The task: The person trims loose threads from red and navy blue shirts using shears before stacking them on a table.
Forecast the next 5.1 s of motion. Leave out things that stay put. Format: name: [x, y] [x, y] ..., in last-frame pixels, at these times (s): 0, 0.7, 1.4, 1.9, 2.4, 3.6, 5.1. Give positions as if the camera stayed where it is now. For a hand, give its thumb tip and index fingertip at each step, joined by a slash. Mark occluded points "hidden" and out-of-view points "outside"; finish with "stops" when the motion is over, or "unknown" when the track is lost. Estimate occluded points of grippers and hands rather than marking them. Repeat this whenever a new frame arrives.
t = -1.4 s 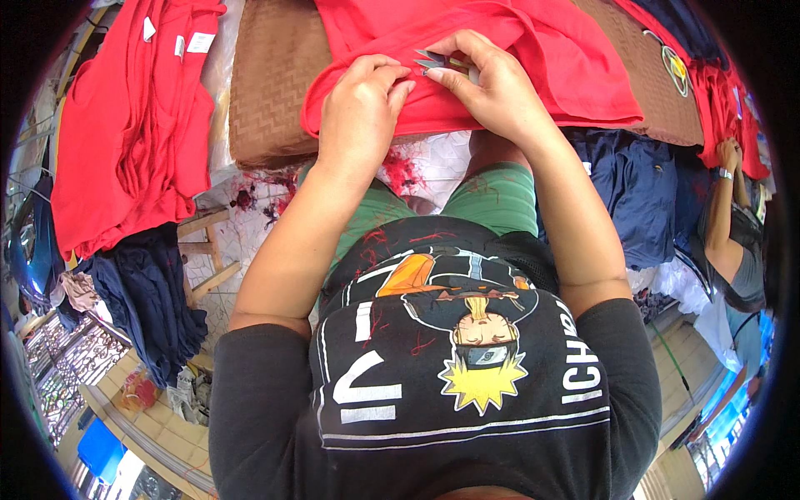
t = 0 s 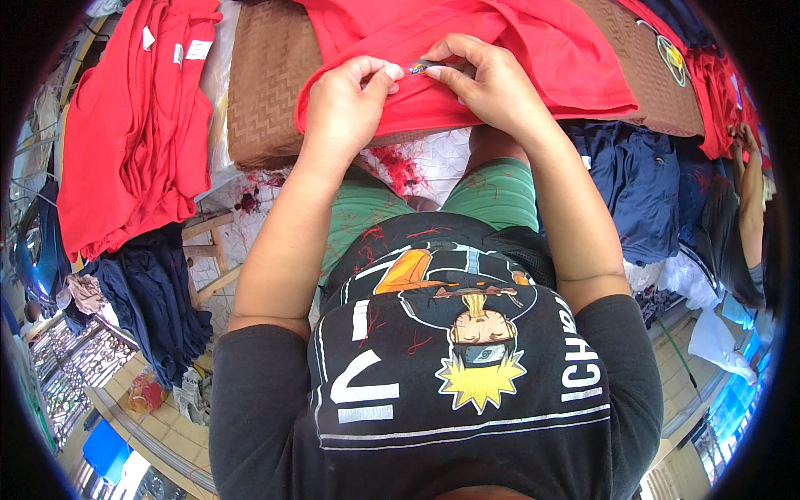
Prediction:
red sleeveless shirt with logo: [462, 52] [467, 54] [468, 54] [463, 52] [440, 53] [447, 32] [390, 4]
yellow-handled thread snips: [438, 67] [439, 69] [442, 77] [429, 75] [521, 19] hidden [546, 44]
left hand: [399, 71]/[395, 71] [404, 82]/[395, 77] [382, 62]/[390, 68] [382, 67]/[391, 75] [212, 136]/[212, 100] [351, 90]/[330, 74] [254, 115]/[257, 103]
right hand: [432, 72]/[433, 60] [435, 76]/[436, 62] [439, 82]/[433, 67] [425, 79]/[425, 64] [506, 26]/[509, 7] [592, 486]/[550, 478] [519, 42]/[522, 42]

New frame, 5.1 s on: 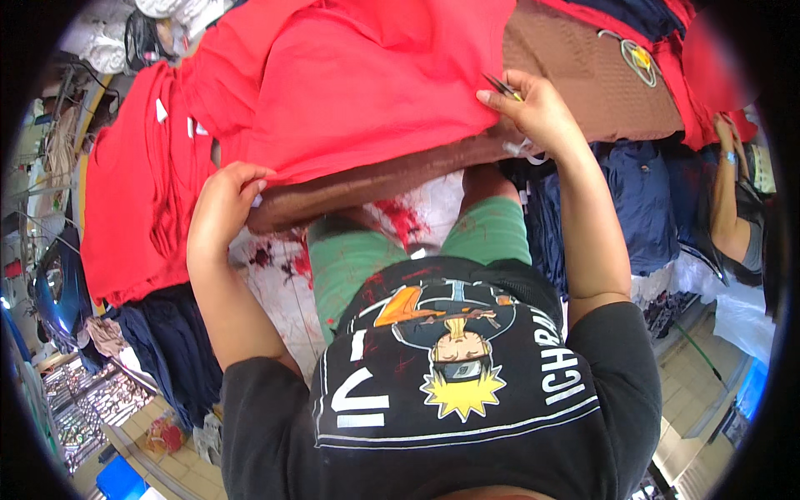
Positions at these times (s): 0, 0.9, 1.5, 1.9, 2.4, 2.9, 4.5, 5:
red sleeveless shirt with logo: [362, 81] [362, 119] [361, 113] [356, 109] [358, 107] [357, 108] [357, 113] [352, 113]
yellow-handled thread snips: [506, 89] [548, 115] [513, 133] [543, 129] [525, 128] [519, 122] [499, 140] [503, 135]
left hand: [262, 185]/[263, 174] [387, 251]/[384, 240] [462, 142]/[477, 110] [459, 124]/[463, 93] [477, 139]/[490, 120] [485, 131]/[480, 122] [471, 148]/[465, 126] [458, 124]/[447, 122]
right hand: [480, 93]/[485, 91] [524, 118]/[519, 104] [485, 138]/[492, 129] [508, 128]/[507, 122] [494, 130]/[499, 136] [498, 120]/[502, 111] [480, 146]/[480, 126] [484, 137]/[490, 124]

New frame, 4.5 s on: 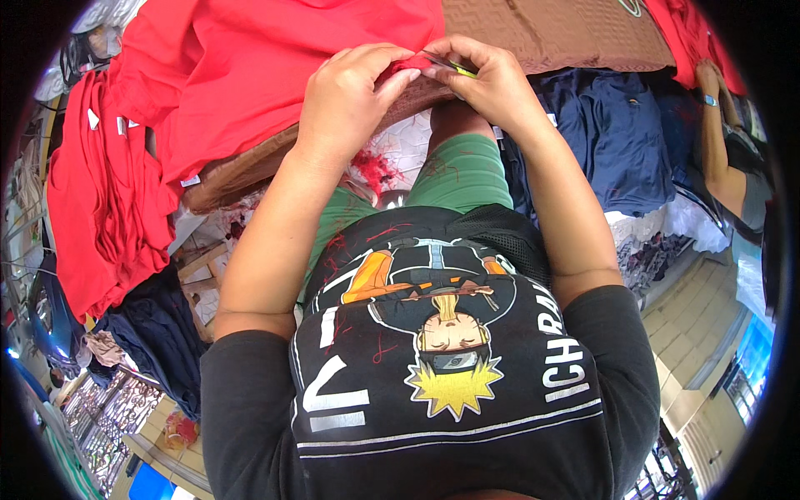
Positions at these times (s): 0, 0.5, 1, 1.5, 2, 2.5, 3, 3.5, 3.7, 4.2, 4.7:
red sleeveless shirt with logo: [275, 62] [273, 64] [273, 67] [270, 68] [275, 62] [274, 59] [270, 63] [270, 65] [268, 66] [243, 59] [269, 62]
yellow-handled thread snips: [451, 65] [455, 58] [437, 62] [466, 79] [449, 42] [440, 37] [445, 49] [427, 59] [423, 58] [473, 53] [444, 48]
left hand: [415, 76]/[403, 52] [395, 52]/[385, 52] [408, 53]/[393, 51] [416, 114]/[394, 60] [400, 66]/[399, 36] [394, 57]/[390, 47] [391, 46]/[382, 42] [392, 45]/[384, 41] [392, 51]/[387, 45] [367, 82]/[359, 68] [394, 65]/[395, 47]
right hand: [429, 74]/[426, 51] [430, 62]/[438, 48] [429, 69]/[435, 47] [445, 88]/[433, 45] [416, 46]/[418, 47] [408, 43]/[414, 59] [420, 51]/[434, 37] [417, 66]/[425, 50] [419, 63]/[427, 46] [458, 61]/[449, 30] [413, 54]/[420, 58]

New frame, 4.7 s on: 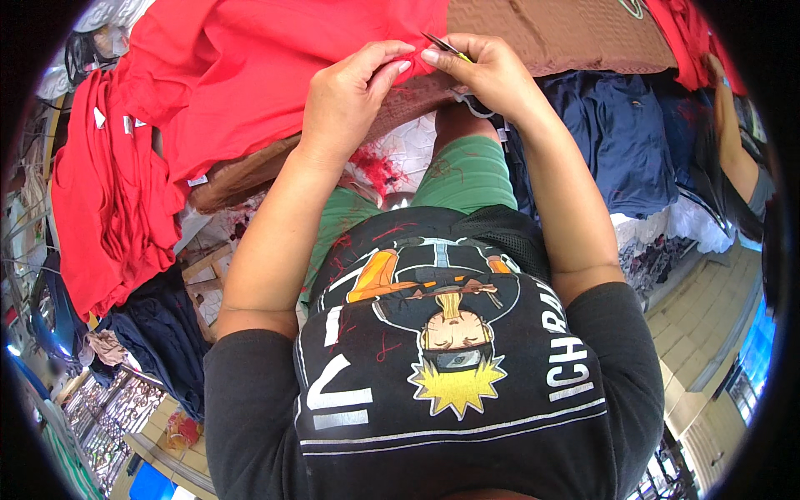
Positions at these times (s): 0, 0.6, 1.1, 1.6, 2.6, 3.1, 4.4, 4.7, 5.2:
red sleeveless shirt with logo: [278, 62] [276, 62] [265, 62] [271, 65] [263, 64] [263, 64] [276, 64] [265, 57] [253, 47]
yellow-handled thread snips: [450, 50] [455, 62] [442, 69] [454, 56] [486, 74] [475, 60] [429, 98] [427, 85] [415, 51]
left hand: [401, 67]/[402, 49] [395, 47]/[393, 46] [393, 59]/[386, 83] [400, 99]/[372, 57] [343, 108]/[323, 108] [366, 106]/[348, 89] [388, 136]/[389, 127] [382, 53]/[392, 58] [342, 30]/[355, 33]
right hand: [420, 56]/[427, 60] [431, 68]/[446, 47] [439, 75]/[450, 56] [423, 62]/[433, 45] [457, 83]/[460, 45] [461, 68]/[459, 44] [424, 106]/[424, 89] [422, 93]/[421, 72] [406, 59]/[399, 36]

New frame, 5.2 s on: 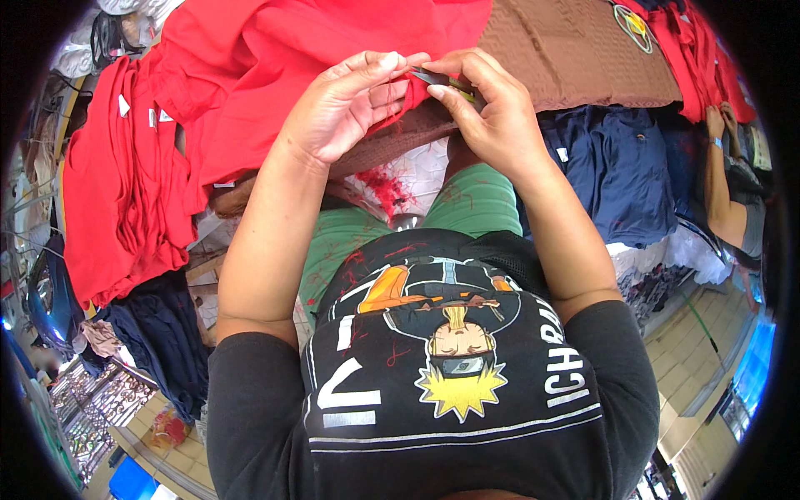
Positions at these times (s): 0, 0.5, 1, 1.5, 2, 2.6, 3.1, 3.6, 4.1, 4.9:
red sleeveless shirt with logo: [294, 60] [314, 77] [314, 77] [314, 77] [306, 37] [374, 34] outside [337, 60] [352, 58] [356, 47]
yellow-handled thread snips: [446, 84] [522, 57] [540, 70] [550, 66] [577, 73] hidden hidden [540, 87] [542, 108] [599, 84]
left hand: [382, 56]/[394, 61] [283, 173]/[296, 159] [363, 142]/[355, 135] [320, 189]/[317, 187] outside outside [123, 52]/[89, 38] [468, 116]/[461, 83] [455, 129]/[453, 128] [269, 87]/[278, 55]
right hand: [437, 90]/[434, 69] [510, 61]/[517, 38] [527, 75]/[533, 51] [538, 70]/[545, 40] [552, 51]/[553, 49] unknown

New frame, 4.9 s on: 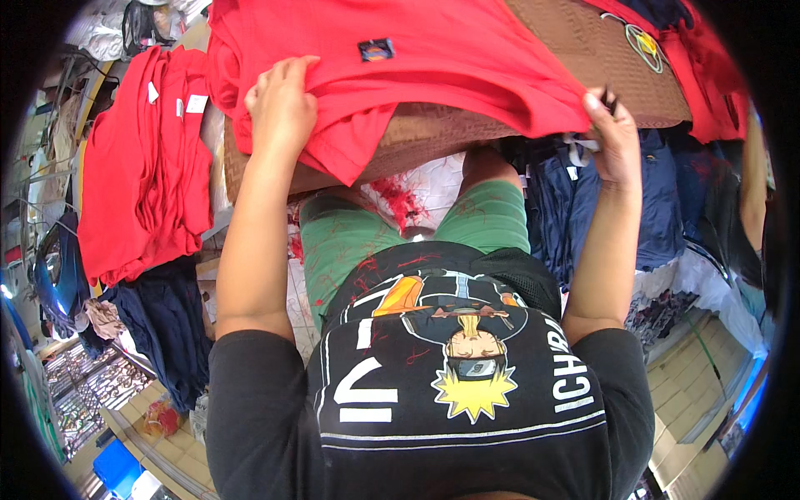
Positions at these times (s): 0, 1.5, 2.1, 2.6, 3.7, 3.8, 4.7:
red sleeveless shirt with logo: [381, 56] [384, 60] [388, 85] [378, 86] [378, 86] [378, 86] [394, 92]
yellow-handled thread snips: [609, 102] [440, 81] [439, 87] [463, 70] [544, 83] [497, 101] [516, 103]
left hand: [297, 87]/[308, 57] [417, 92]/[409, 81] [396, 58]/[396, 58] [310, 137]/[363, 166] [337, 92]/[334, 80] [383, 105]/[384, 84] [416, 145]/[399, 76]
right hand: [587, 95]/[582, 95] [426, 88]/[429, 66] [429, 94]/[428, 83] [460, 78]/[459, 64] [519, 73]/[516, 65] [474, 93]/[471, 83] [475, 112]/[465, 112]

